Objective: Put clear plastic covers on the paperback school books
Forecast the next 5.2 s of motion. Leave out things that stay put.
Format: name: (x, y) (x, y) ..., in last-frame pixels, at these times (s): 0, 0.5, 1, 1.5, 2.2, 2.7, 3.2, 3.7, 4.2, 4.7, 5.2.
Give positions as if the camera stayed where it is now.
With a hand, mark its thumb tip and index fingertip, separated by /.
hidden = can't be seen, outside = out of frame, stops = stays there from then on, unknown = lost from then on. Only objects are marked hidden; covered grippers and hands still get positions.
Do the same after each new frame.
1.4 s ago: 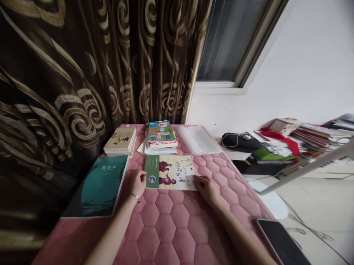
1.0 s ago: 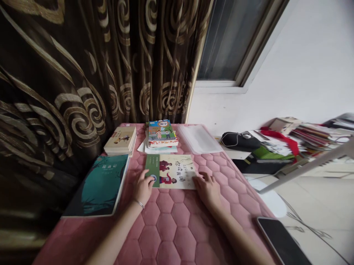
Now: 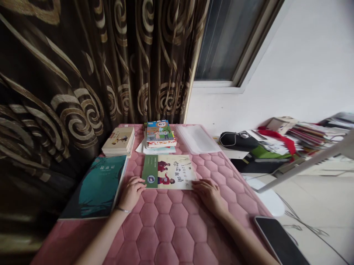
green and cream paperback book: (168, 172) (168, 172) (168, 171) (168, 172) (169, 171) (170, 188) (169, 195) (164, 172) stops
left hand: (144, 186)/(147, 189) (142, 187)/(148, 189) (162, 187)/(165, 190) (144, 186)/(149, 189) (154, 186)/(158, 184) (146, 182)/(150, 184) (145, 180)/(146, 180) (150, 162)/(150, 162) (149, 163)/(148, 162) (148, 180)/(156, 177) (161, 196)/(166, 199)
right hand: (196, 189)/(192, 189) (197, 189)/(191, 188) (168, 186)/(166, 187) (196, 189)/(188, 186) (177, 159)/(174, 156) (184, 174)/(186, 176) (185, 197)/(187, 194) (180, 177)/(179, 175) (183, 174)/(180, 167) (186, 186)/(181, 182) (168, 199)/(165, 199)

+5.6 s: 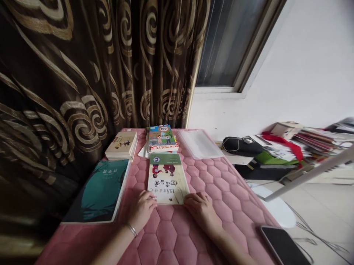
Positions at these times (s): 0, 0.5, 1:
right hand: (185, 203)/(183, 206) (190, 204)/(187, 205) (172, 204)/(172, 205)

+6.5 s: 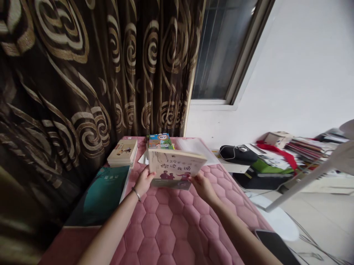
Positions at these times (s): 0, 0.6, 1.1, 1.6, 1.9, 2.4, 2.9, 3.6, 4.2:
green and cream paperback book: (174, 169) (171, 188) (171, 198) (122, 188) (106, 196) (108, 197) (109, 197) (104, 197) (105, 196)
left hand: (157, 172)/(157, 166) (155, 181)/(152, 185) (157, 192)/(154, 193) unknown
right hand: (189, 177)/(187, 175) (186, 181)/(188, 189) (186, 191)/(188, 200) (140, 179)/(140, 189) (120, 187)/(120, 190) (122, 192)/(125, 188) (121, 199)/(126, 188) (113, 217)/(116, 198) (110, 232)/(112, 214)

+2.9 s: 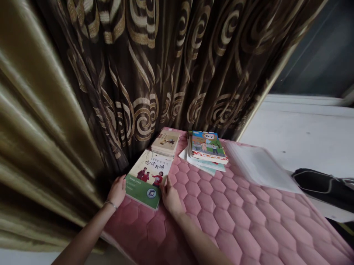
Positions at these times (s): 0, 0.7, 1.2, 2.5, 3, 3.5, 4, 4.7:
clear plastic book cover: hidden hidden hidden (261, 161) (259, 166) (229, 207) (226, 207) (204, 198)
left hand: (123, 180)/(126, 175) (125, 188)/(126, 178) (124, 190)/(127, 184) (199, 190)/(199, 183) (200, 191)/(199, 184) (199, 187)/(198, 184) (200, 187)/(199, 185) (180, 185)/(183, 178)
right hand: (162, 184)/(167, 175) (157, 198)/(160, 182) (152, 209)/(154, 194) (263, 180)/(255, 173) (266, 196)/(252, 186) (246, 224)/(236, 214) (248, 210)/(245, 213) (244, 212)/(248, 216)

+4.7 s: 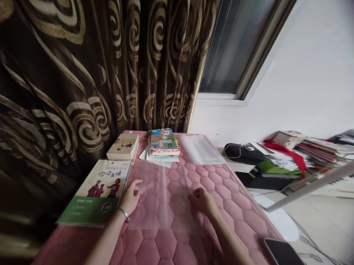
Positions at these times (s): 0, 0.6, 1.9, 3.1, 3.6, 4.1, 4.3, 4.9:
clear plastic book cover: (163, 195) (173, 218) (170, 209) stops
blue illustrated math textbook: (164, 139) (164, 139) (164, 139) (162, 140) (163, 154) (163, 153) (188, 163) (201, 205)
left hand: (138, 191)/(142, 182) (128, 201)/(137, 189) (179, 233)/(185, 210) (183, 233)/(186, 210) (179, 232)/(185, 208) (179, 230)/(184, 209) (181, 230)/(185, 209) (177, 229)/(177, 202)
right hand: (193, 195)/(196, 197) (217, 203)/(220, 212) (178, 154)/(176, 152) (164, 152)/(161, 149) (174, 162)/(175, 157) (171, 153)/(172, 155) (200, 167)/(199, 170) (219, 208)/(220, 216)

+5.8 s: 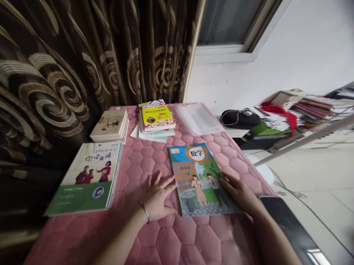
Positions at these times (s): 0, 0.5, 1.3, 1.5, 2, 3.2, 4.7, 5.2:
clear plastic book cover: (167, 185) (167, 185) (167, 185) (167, 185) (167, 185) (167, 185) (164, 170) (181, 152)
blue illustrated math textbook: (200, 177) (199, 178) (200, 178) (200, 178) (199, 179) hidden (193, 200) hidden

